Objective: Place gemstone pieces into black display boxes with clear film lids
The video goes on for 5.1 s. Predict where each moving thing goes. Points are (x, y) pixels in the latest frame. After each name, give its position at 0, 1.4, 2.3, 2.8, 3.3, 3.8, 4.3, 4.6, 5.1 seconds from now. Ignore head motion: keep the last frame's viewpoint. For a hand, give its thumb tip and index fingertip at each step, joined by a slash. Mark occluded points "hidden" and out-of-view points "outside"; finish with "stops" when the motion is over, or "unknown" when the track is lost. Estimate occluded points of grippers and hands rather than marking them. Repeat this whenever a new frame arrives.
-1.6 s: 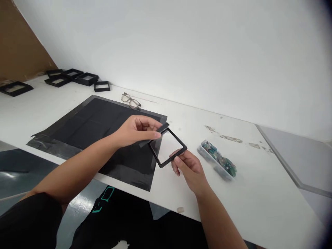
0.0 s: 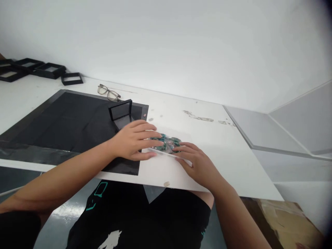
clear plastic container of gemstone pieces: (165, 145) (159, 143) stops
teal and blue gemstone piece: hidden hidden hidden (164, 133) (166, 131) (162, 130) (156, 135) (153, 130) (151, 130)
left hand: (151, 150)/(158, 142) (152, 147)/(152, 147) (154, 139)/(155, 138) (154, 140)/(156, 138) (153, 141)/(155, 139) (155, 141)/(158, 129) (159, 142)/(158, 139) (154, 135)/(151, 134) (155, 137)/(151, 135)
right hand: (179, 157)/(173, 156) (159, 145)/(160, 148) (161, 140)/(164, 143) (164, 137)/(168, 139) (168, 135)/(168, 132) (166, 134)/(162, 131) (159, 139)/(158, 139) (163, 132)/(163, 134) (161, 134)/(162, 133)

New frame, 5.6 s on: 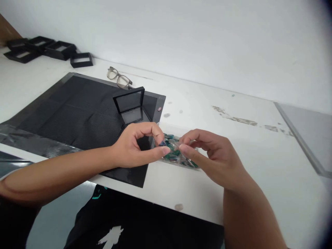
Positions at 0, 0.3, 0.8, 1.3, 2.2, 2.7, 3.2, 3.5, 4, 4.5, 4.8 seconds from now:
teal and blue gemstone piece: (163, 144) (156, 144) (148, 146) (136, 133) (128, 124) (126, 119) (125, 115) stops
teal gemstone piece with purple stone: hidden hidden hidden hidden hidden hidden hidden hidden hidden (181, 147) (186, 143)
left hand: (171, 151)/(160, 148) (164, 151)/(159, 154) (167, 160)/(148, 160) (129, 108)/(114, 123) (130, 127)/(128, 124) (129, 120)/(128, 115) (161, 168)/(168, 154) (155, 156)/(169, 159) (157, 166)/(167, 159) (158, 168)/(167, 161) (157, 166)/(164, 163)
right hand: (177, 145)/(182, 151) (175, 145)/(184, 152) (180, 141)/(188, 148) (179, 142)/(185, 148) (176, 144)/(183, 151) (180, 144)/(185, 151) (179, 142)/(180, 145) (175, 144)/(173, 153) (172, 150)/(174, 156) (180, 146)/(182, 156) (185, 142)/(186, 153)

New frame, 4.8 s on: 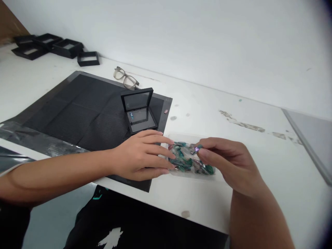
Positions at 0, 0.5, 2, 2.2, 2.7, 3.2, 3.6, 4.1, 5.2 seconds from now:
clear plastic container of gemstone pieces: (190, 159) (190, 159) (213, 140) (204, 141) stops
teal gemstone piece with purple stone: (198, 149) (189, 168) (160, 176) (164, 185) (166, 189) (165, 191) (165, 188) (178, 147) (138, 117)
left hand: (165, 171)/(173, 168) (176, 175)/(174, 166) (165, 176)/(156, 174) (166, 186)/(160, 184) (165, 190)/(163, 186) (162, 189)/(163, 188) (164, 185)/(165, 186) (158, 195)/(159, 196) (153, 182)/(156, 186)
right hand: (197, 148)/(196, 159) (188, 168)/(179, 172) (198, 137)/(200, 126) (179, 151)/(176, 138) (167, 202)/(162, 186) (160, 210)/(162, 184) (159, 205)/(163, 183) (172, 151)/(176, 140) (139, 120)/(140, 119)

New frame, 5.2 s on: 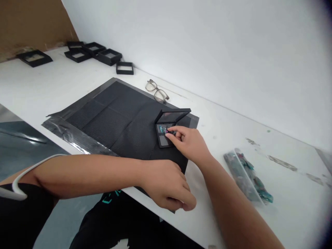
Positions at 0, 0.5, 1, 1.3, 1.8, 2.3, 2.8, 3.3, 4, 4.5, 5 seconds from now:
clear plastic container of gemstone pieces: (247, 178) (247, 178) (247, 178) (241, 184) (232, 194) (220, 192) (223, 195) (223, 195) (223, 195) (214, 183) (256, 147)
light blue gemstone piece: hidden hidden hidden hidden hidden hidden (249, 200) (235, 194) (237, 198) (225, 182) (227, 192)
left hand: (180, 203)/(183, 208) (183, 201)/(181, 202) (176, 195)/(183, 204) (208, 221)/(211, 202) (197, 191)/(192, 179) (197, 192)/(195, 183) (214, 200)/(225, 182) (211, 190)/(207, 181) (221, 205)/(224, 189) (207, 179)/(196, 173) (221, 195)/(199, 184)
right hand: (168, 134)/(167, 132) (168, 131)/(168, 134) (303, 183)/(297, 179) (249, 177)/(244, 167) (222, 173)/(217, 175) (208, 175)/(209, 179) (234, 189)/(231, 195) (226, 186)/(225, 195) (227, 186)/(224, 199) (202, 218)/(209, 209) (237, 160)/(241, 160)

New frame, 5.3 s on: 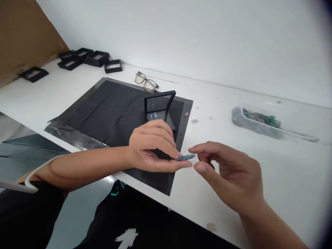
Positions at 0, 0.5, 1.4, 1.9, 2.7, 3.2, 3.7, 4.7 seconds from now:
black hinged display box with clear film: (159, 111) (159, 111) (159, 111) (153, 112) (158, 113) (158, 110) stops
clear plastic container of gemstone pieces: (258, 122) (258, 122) (258, 122) (258, 122) (258, 122) (258, 122) (264, 121) (201, 173)
light blue gemstone piece: (187, 158) (183, 155) (194, 129) (162, 117) (161, 114) stops
left hand: (197, 171)/(178, 157) (191, 170)/(178, 163) (151, 100)/(156, 95) (152, 90)/(151, 86) (156, 108)/(156, 100) (158, 95)/(155, 85) (184, 172)/(190, 167) (177, 188)/(174, 172)
right hand: (191, 159)/(191, 155) (180, 165)/(182, 149) (194, 137)/(191, 121) (163, 121)/(161, 114) (164, 116)/(165, 115) (262, 108)/(274, 104) (263, 134)/(253, 128) (234, 180)/(229, 172)

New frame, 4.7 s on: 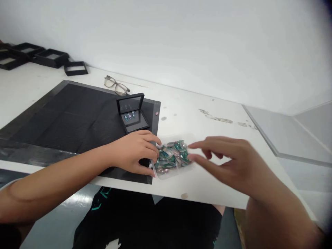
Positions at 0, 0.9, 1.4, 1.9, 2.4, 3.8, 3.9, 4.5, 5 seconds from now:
clear plastic container of gemstone pieces: (172, 157) (170, 157) (170, 154) (196, 134) stops
teal gemstone piece with pink stone: hidden hidden (173, 150) (173, 147) (165, 149) (152, 149) (154, 148) (156, 145) (155, 142)
left hand: (156, 175)/(153, 164) (157, 175)/(153, 164) (159, 173)/(156, 163) (166, 168)/(164, 150) (165, 158)/(164, 151) (151, 155)/(141, 159) (153, 152)/(146, 158) (157, 149)/(156, 155) (161, 151)/(162, 156)
right hand: (191, 155)/(188, 152) (176, 157)/(175, 160) (175, 151)/(173, 153) (175, 145)/(173, 147) (168, 151)/(166, 149) (198, 133)/(198, 115) (185, 135)/(187, 119) (158, 150)/(151, 140) (159, 148)/(149, 138)

